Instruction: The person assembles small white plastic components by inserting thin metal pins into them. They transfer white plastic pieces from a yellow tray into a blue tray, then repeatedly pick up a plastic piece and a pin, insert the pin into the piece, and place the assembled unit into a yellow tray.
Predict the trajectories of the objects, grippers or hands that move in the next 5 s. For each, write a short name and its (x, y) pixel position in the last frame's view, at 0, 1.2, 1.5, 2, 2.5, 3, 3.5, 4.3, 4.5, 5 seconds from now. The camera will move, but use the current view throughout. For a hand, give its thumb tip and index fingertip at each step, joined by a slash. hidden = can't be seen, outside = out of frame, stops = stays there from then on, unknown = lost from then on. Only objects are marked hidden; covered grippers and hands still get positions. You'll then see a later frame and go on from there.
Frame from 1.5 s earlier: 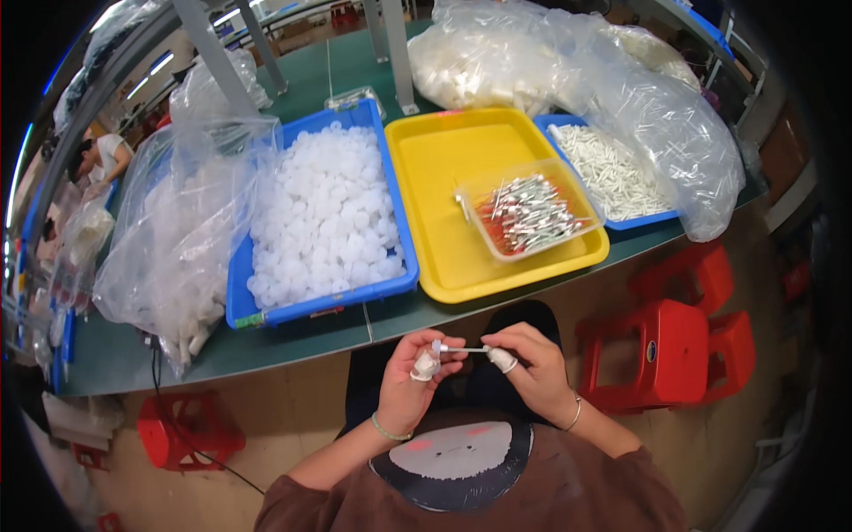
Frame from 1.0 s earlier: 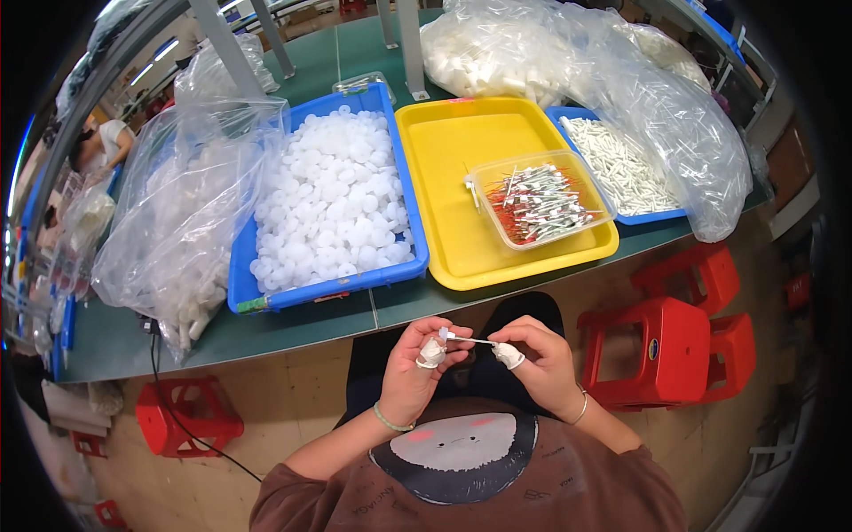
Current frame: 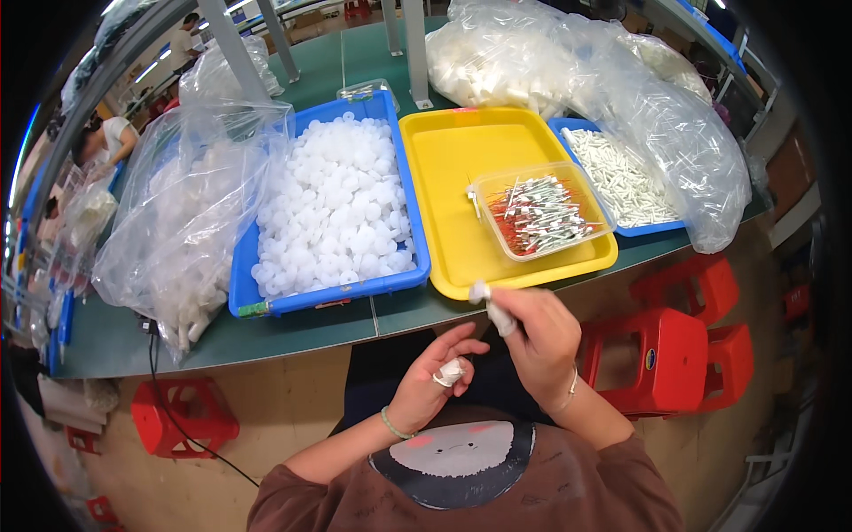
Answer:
white plastic disc with pin: (479, 291) (464, 359) (461, 356) (449, 354) (447, 359) (458, 246) stops
white plastic disc: hidden hidden hidden hidden (434, 359) (453, 361) (469, 363) (468, 350) (463, 345) (454, 342)
thin pin with red lead: hidden hidden hidden hidden hidden hidden (533, 219) (527, 140) (534, 190) (482, 347)
left hand: (462, 363)/(473, 328) (442, 351)/(444, 337) (438, 350)/(442, 337) (447, 352)/(445, 334) (463, 368)/(460, 338) (465, 367)/(474, 341) (463, 364)/(474, 351) (455, 356)/(469, 332) (451, 354)/(464, 328) (442, 349)/(458, 330)
right hand: (498, 317)/(501, 294) (484, 361)/(481, 344) (485, 357)/(479, 348) (480, 367)/(476, 352) (472, 364)/(467, 356) (511, 282)/(511, 260) (547, 222)/(542, 214) (543, 148)/(537, 145) (549, 206)/(541, 194) (496, 362)/(493, 342)

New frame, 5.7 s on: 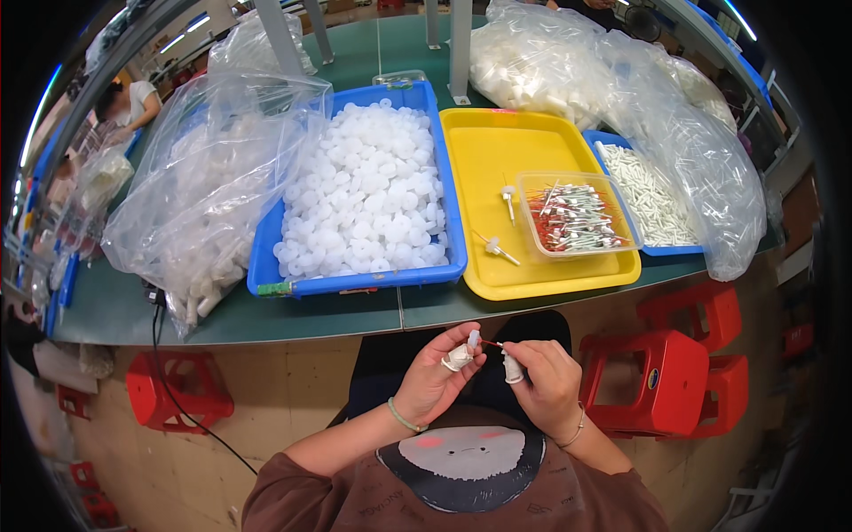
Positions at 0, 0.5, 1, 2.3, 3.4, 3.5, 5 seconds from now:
white plastic disc: (473, 339) (481, 347) (481, 352) (469, 346) (478, 352) (477, 349) (509, 224)
thin pin with red lead: (499, 344) (495, 350) (491, 355) (491, 349) (489, 353) (489, 351) (513, 232)
white plastic sleeve: hidden hidden hidden hidden (499, 353) (499, 352) (518, 244)
left hand: (463, 348)/(474, 327) (474, 358)/(483, 335) (477, 364)/(481, 340) (468, 352)/(469, 337) (477, 363)/(474, 340) (478, 365)/(477, 341) (380, 259)/(375, 233)
right hand: (514, 363)/(514, 344) (500, 364)/(502, 342) (497, 358)/(496, 351) (654, 214)/(653, 204) (513, 357)/(511, 342) (509, 359)/(512, 343) (537, 336)/(523, 316)

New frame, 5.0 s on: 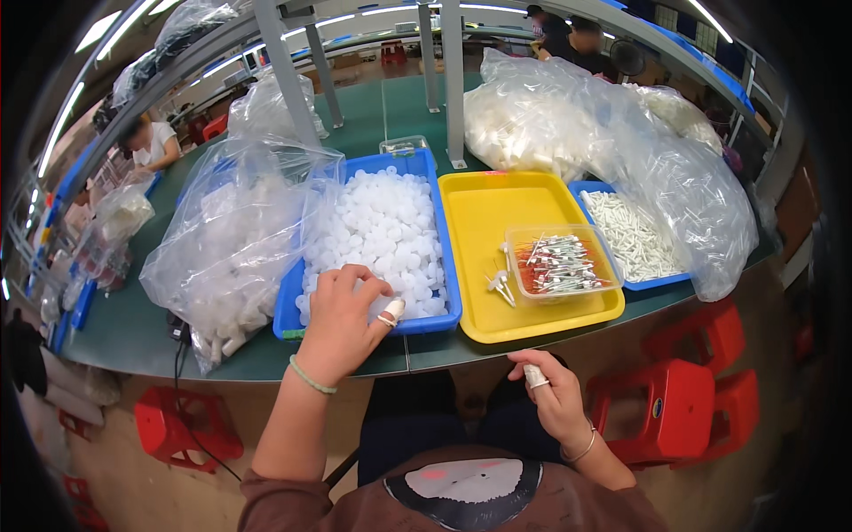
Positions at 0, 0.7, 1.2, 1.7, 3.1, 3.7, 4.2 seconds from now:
handful of white plastic discs: hidden (340, 264) (328, 267) (455, 415) (460, 414) (459, 417) (454, 422)
left hand: (390, 310)/(385, 288) (362, 254)/(362, 254) (309, 223)/(323, 220) (467, 387)/(482, 383) (470, 385)/(482, 371) (474, 390)/(481, 371) (471, 392)/(480, 379)
right hand: (530, 373)/(516, 356) (515, 378)/(511, 368) (509, 379)/(506, 371) (508, 381)/(508, 373) (494, 397)/(503, 389) (490, 400)/(495, 384) (489, 399)/(492, 390)

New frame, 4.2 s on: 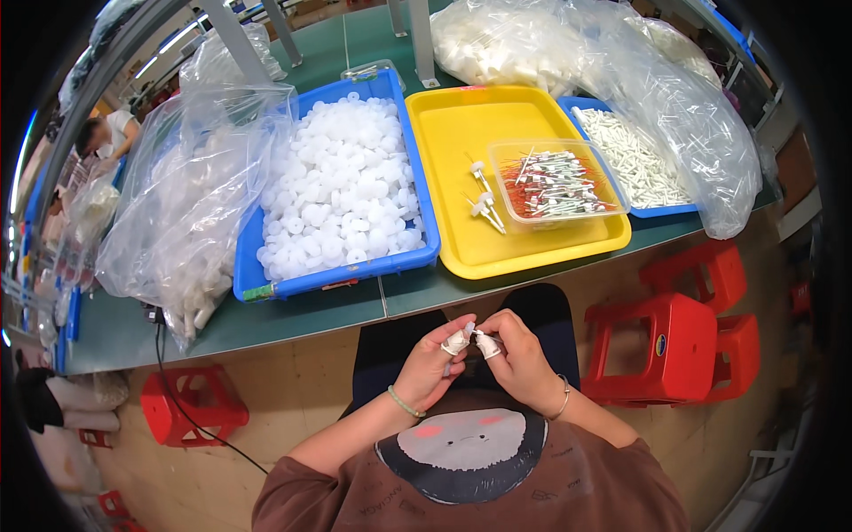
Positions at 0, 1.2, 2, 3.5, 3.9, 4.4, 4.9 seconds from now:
handful of white plastic discs: (447, 368) (445, 344) (447, 343) (453, 339) (458, 338) (463, 338) (455, 333)
white plastic disc: (469, 329) (470, 339) (470, 337) (478, 329) (483, 330) (489, 330) (480, 318)
thin pin with red lead: (477, 332) (486, 346) (488, 350) (489, 336) (492, 335) (497, 334) (494, 327)
white plastic sleeve: hidden (624, 185) (535, 318) hidden hidden hidden (513, 321)
left hand: (463, 334)/(473, 317) (473, 350)/(473, 328) (466, 346)/(470, 322) (480, 339)/(480, 318) (486, 336)/(488, 317) (490, 337)/(493, 318) (483, 326)/(485, 306)
right hand: (484, 342)/(486, 331) (636, 193)/(629, 176) (547, 321)/(546, 302) (506, 346)/(504, 334) (508, 336)/(512, 325) (508, 335)/(510, 325) (519, 333)/(514, 323)

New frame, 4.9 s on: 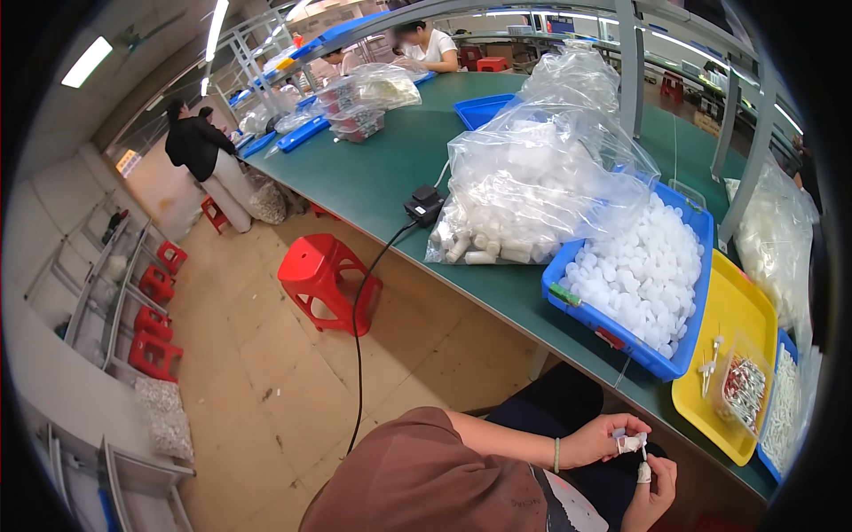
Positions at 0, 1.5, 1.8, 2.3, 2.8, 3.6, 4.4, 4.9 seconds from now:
handful of white plastic discs: (618, 434) (608, 441) (601, 442) (601, 447) (591, 457) (587, 463) (586, 452) (592, 449)
white plastic disc: (642, 438) (635, 452) (630, 452) (630, 453) (641, 445) (694, 375) stops
thin pin with red lead: (644, 451) hidden hidden hidden hidden (694, 382) stops
white plastic sleeve: (646, 459) hidden hidden hidden hidden (693, 394) stops
thin pin with red lead: hidden hidden hidden hidden hidden hidden (750, 375) (758, 392)
left hand: (638, 444)/(647, 433) (614, 459)/(628, 446) (607, 461)/(619, 446) (612, 461)/(624, 450) (615, 450)/(638, 434) (612, 454)/(623, 453) (606, 440)/(620, 448) (610, 440)/(625, 443)
right hand: (645, 469)/(650, 460) (623, 468)/(632, 461) (615, 468)/(626, 461) (620, 466)/(626, 459) (627, 466)/(637, 451) (755, 404)/(761, 390) (755, 383)/(755, 379) (757, 402)/(760, 390)

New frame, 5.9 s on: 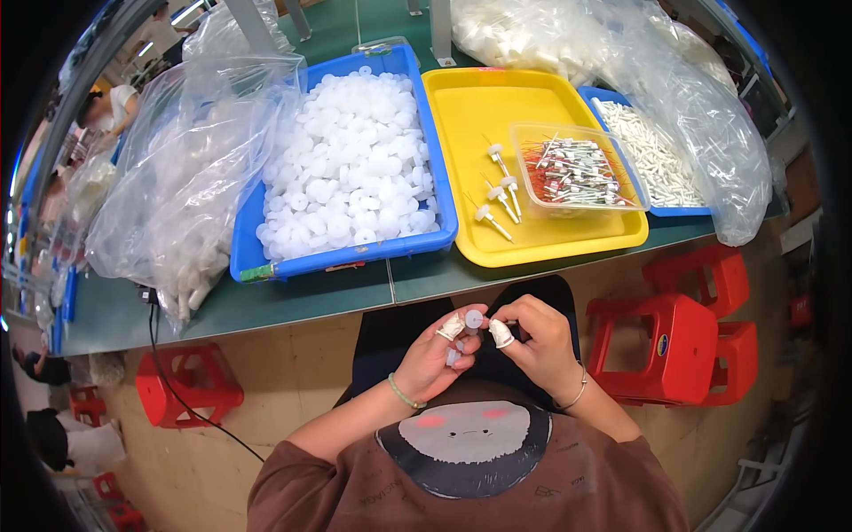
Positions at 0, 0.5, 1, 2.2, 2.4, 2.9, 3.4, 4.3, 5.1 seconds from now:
white plastic disc: (474, 318) (479, 320) (473, 319) (472, 330) (473, 329) (463, 319) (460, 315) (470, 318) (498, 192)
thin pin with red lead: (490, 323) (486, 319) (482, 322) (488, 338) (493, 331) (487, 323) (483, 319) (481, 321) (502, 201)
white plastic sleeve: hidden hidden hidden hidden (643, 182) (578, 269) (511, 320) (490, 325) (506, 216)
left hand: (461, 320)/(481, 307) (470, 328)/(479, 309) (466, 324)/(475, 307) (461, 326)/(472, 322) (464, 328)/(474, 321) (454, 317)/(462, 310) (452, 316)/(458, 306) (468, 322)/(476, 305) (480, 335)/(496, 317)
right hand: (497, 330)/(501, 320) (491, 335)/(497, 319) (492, 334)/(494, 320) (666, 194)/(664, 180) (652, 191)/(650, 183) (599, 273)/(601, 254) (519, 332)/(514, 315) (495, 337)/(501, 333) (576, 170)/(567, 158)

